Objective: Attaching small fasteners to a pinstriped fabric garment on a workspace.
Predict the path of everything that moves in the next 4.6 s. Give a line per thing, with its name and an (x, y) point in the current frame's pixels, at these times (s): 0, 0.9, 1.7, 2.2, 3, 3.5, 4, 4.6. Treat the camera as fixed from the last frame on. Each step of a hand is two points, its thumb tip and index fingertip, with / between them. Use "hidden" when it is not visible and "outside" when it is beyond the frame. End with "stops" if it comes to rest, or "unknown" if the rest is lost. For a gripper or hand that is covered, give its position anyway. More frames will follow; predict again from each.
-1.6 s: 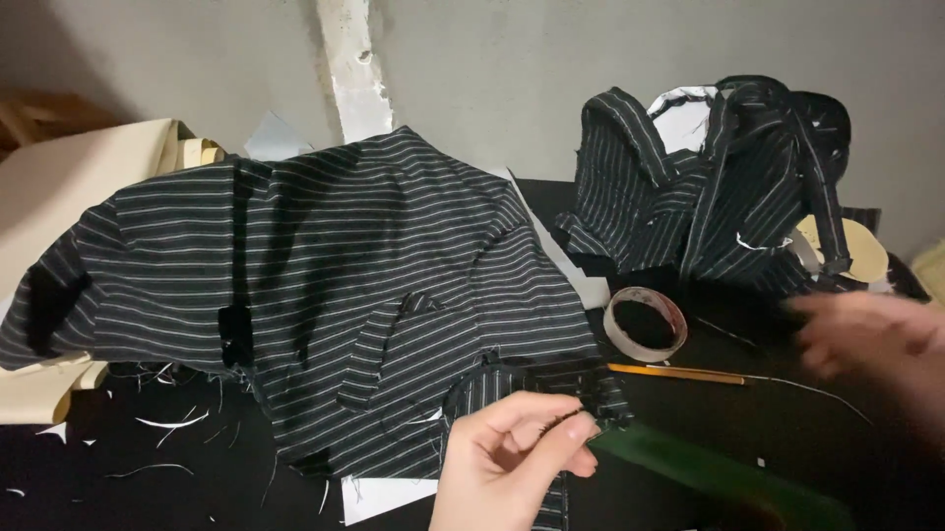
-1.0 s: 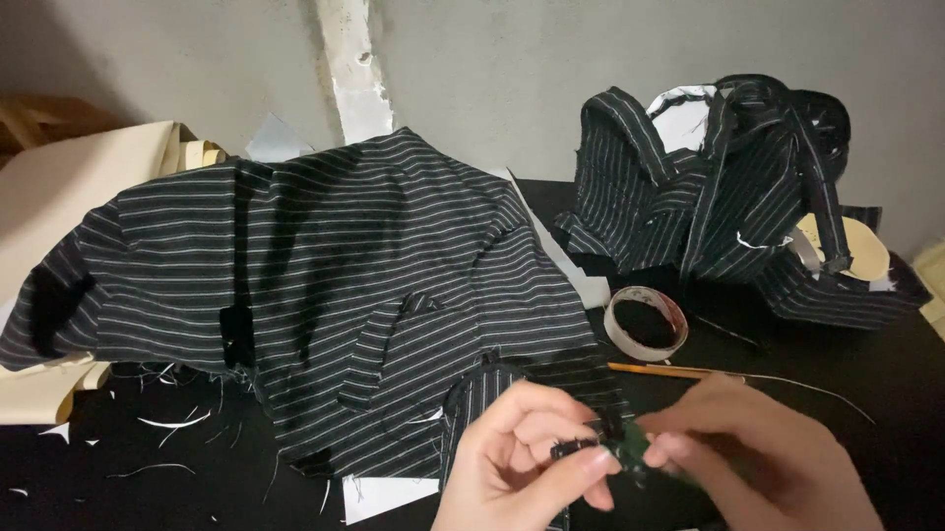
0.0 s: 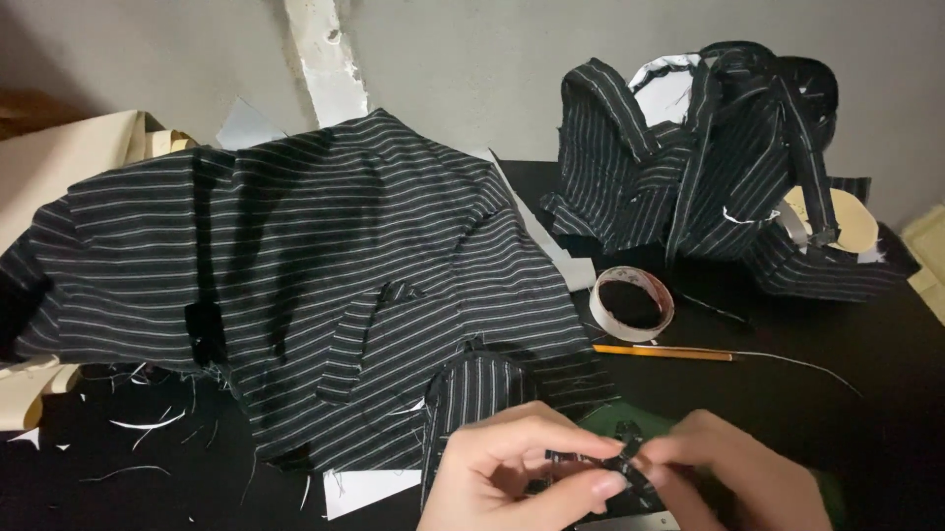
small black pinstriped fabric bow: (623, 465) (615, 470) (612, 478) (611, 478) (603, 471) (607, 429) (599, 408) (590, 420)
left hand: (618, 482)/(618, 443) (619, 486)/(632, 485) (604, 479)/(618, 478) (606, 478)/(616, 483) (589, 476)/(597, 475) (608, 444)/(603, 438) (594, 426)/(586, 416) (585, 428)/(568, 426)
right hand: (649, 458)/(633, 473) (614, 476)/(644, 509) (612, 475)/(624, 512) (612, 474)/(619, 508) (607, 478)/(612, 501) (634, 448)/(629, 430) (610, 429)/(605, 422) (608, 438)/(604, 455)

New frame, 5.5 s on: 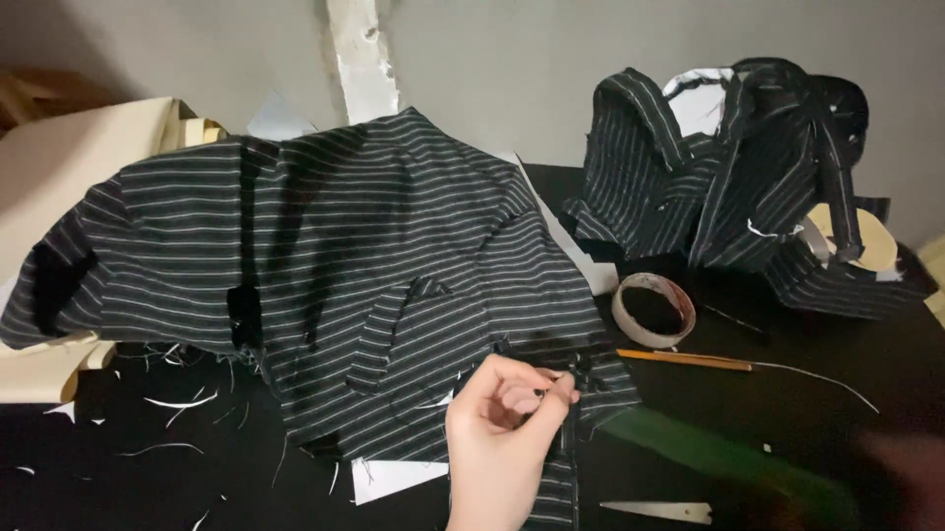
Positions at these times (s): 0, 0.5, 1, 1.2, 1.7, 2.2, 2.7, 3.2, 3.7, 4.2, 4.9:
small black pinstriped fabric bow: (576, 378) (585, 385) (585, 381) (591, 386) (609, 403) (606, 399) (621, 404) (632, 416) (617, 409) (628, 410) (632, 402)
sewing needle with thread: hidden hidden hidden hidden (627, 417) (632, 422) (637, 424) stops
left hand: (567, 387)/(549, 391) (570, 389)/(552, 396) (575, 385)/(557, 389) (590, 397)/(577, 377) (604, 410)/(592, 386) (596, 404)/(576, 381) (617, 415)/(618, 383) (626, 423)/(645, 408) (620, 420)/(624, 378) (624, 426)/(628, 388) (627, 422)/(632, 400)

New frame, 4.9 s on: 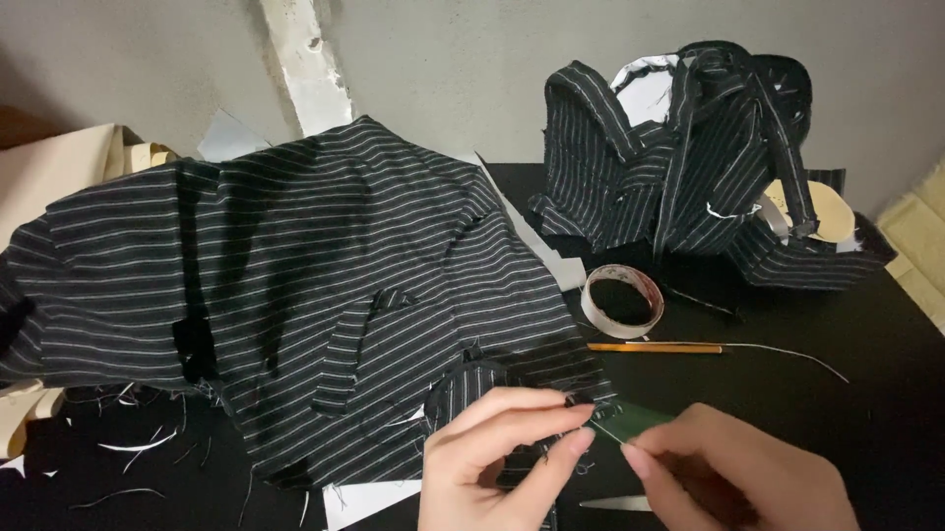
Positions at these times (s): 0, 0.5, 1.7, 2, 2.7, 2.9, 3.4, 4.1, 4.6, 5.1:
small black pinstriped fabric bow: (594, 413) (600, 416) (617, 461) (622, 469) (621, 469) (617, 467) (611, 464) (608, 462) (604, 453) (618, 448)
left hand: (590, 434)/(593, 411) (591, 437)/(607, 426) (618, 483)/(630, 469) (628, 487)/(632, 482) (626, 486)/(619, 489) (617, 485)/(607, 495) (619, 488)/(600, 494) (610, 491)/(589, 507) (608, 483)/(584, 499) (607, 460)/(614, 458)
right hand: (632, 458)/(628, 471) (633, 460)/(626, 469) (629, 459)/(634, 485) (607, 443)/(664, 470) (606, 446)/(664, 477) (602, 446)/(661, 475) (601, 444)/(653, 483) (602, 452)/(628, 488) (601, 452)/(616, 483) (634, 423)/(617, 408)

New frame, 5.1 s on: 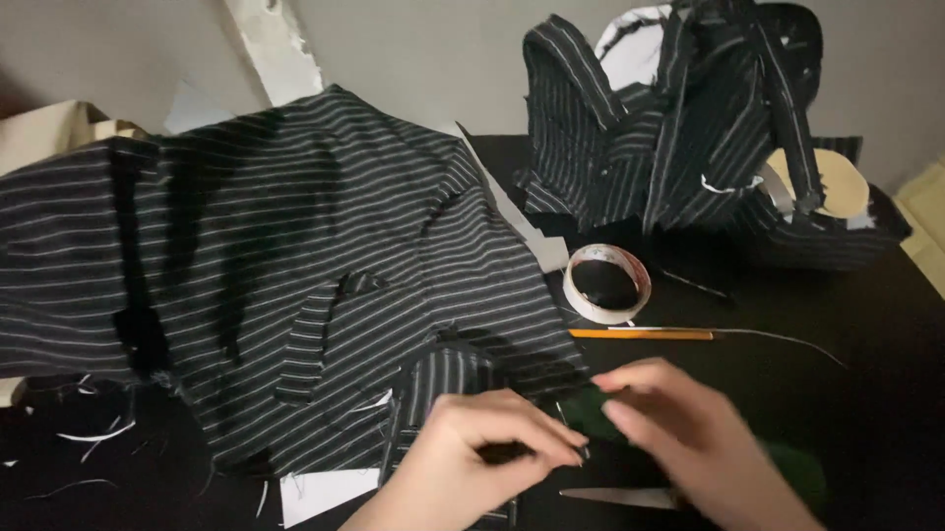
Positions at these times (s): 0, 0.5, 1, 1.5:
small black pinstriped fabric bow: (580, 448) (530, 427) (484, 416) (482, 426)
left hand: (568, 461)/(575, 459) (522, 438)/(501, 400) (477, 433)/(457, 383) (469, 442)/(451, 380)
right hand: (608, 416)/(592, 399) (538, 405)/(527, 418) (511, 382)/(511, 421) (515, 387)/(503, 396)

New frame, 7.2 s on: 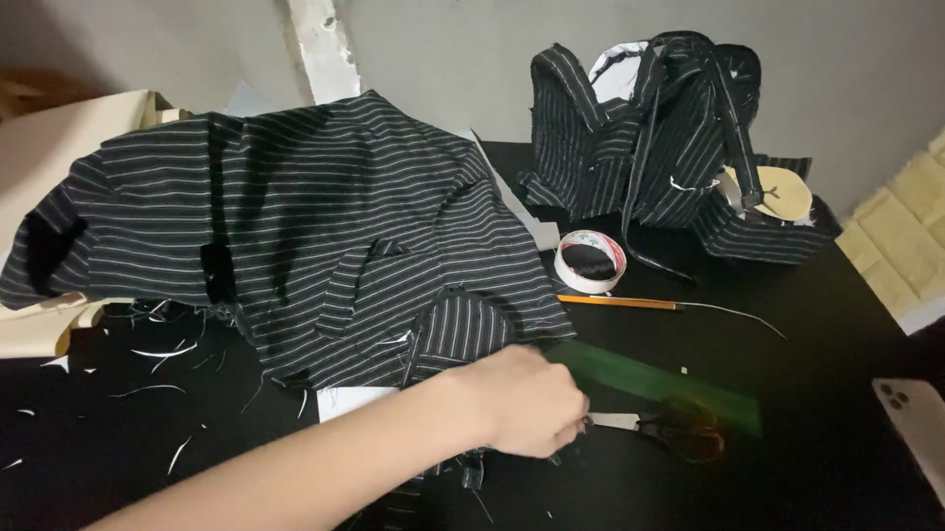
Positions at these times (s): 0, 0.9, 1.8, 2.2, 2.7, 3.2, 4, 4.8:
small black pinstriped fabric bow: (569, 440) (583, 440) (595, 425) (608, 436) (580, 428) (569, 425) stops
sewing needle with thread: hidden hidden hidden (626, 419) (660, 394) (760, 379) hidden hidden
left hand: (576, 423)/(540, 426) (555, 434)/(581, 429) (583, 454)/(601, 445) (583, 445)/(585, 463) (561, 425)/(542, 439) (544, 422)/(529, 429) (541, 417)/(523, 423) (530, 438)/(519, 439)

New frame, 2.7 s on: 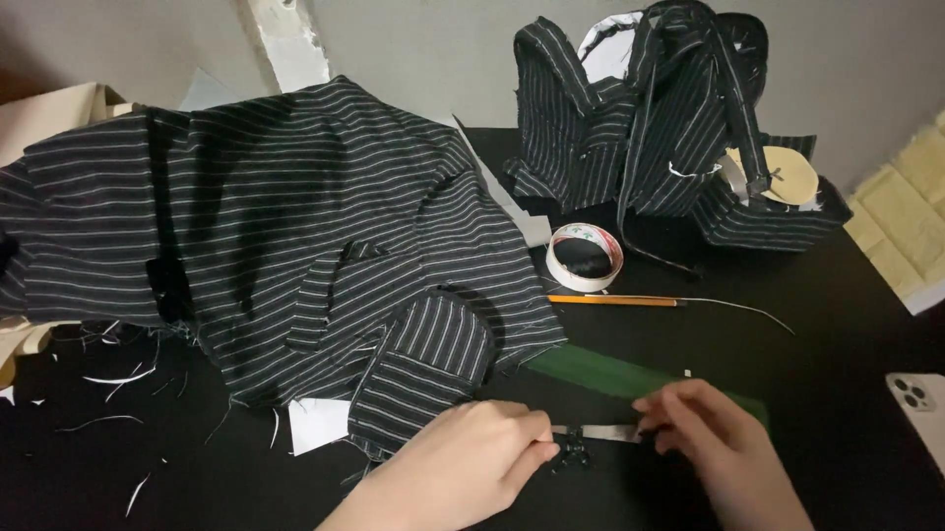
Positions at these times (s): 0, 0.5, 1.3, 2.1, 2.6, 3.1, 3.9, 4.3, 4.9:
small black pinstriped fabric bow: (571, 448) (560, 443) (557, 439) (558, 440) (562, 494) outside (551, 509) (526, 503) (522, 508)
sewing needle with thread: (659, 401) (765, 381) hidden hidden hidden (810, 436) (837, 419) (817, 438) hidden
left hand: (550, 446)/(530, 460) (533, 441)/(516, 448) (529, 434)/(510, 440) (516, 460)/(506, 460) (524, 498)/(501, 508) (499, 525)/(478, 526) (493, 519)/(470, 516) outside/(462, 519) (472, 528)/(458, 515)
right hand: (666, 391)/(646, 409) (774, 382)/(760, 379) (868, 380)/(852, 377) (881, 393)/(868, 397) (821, 366)/(811, 376) (810, 437)/(791, 439) (835, 428)/(819, 424) (815, 446)/(798, 451) (736, 496)/(727, 493)

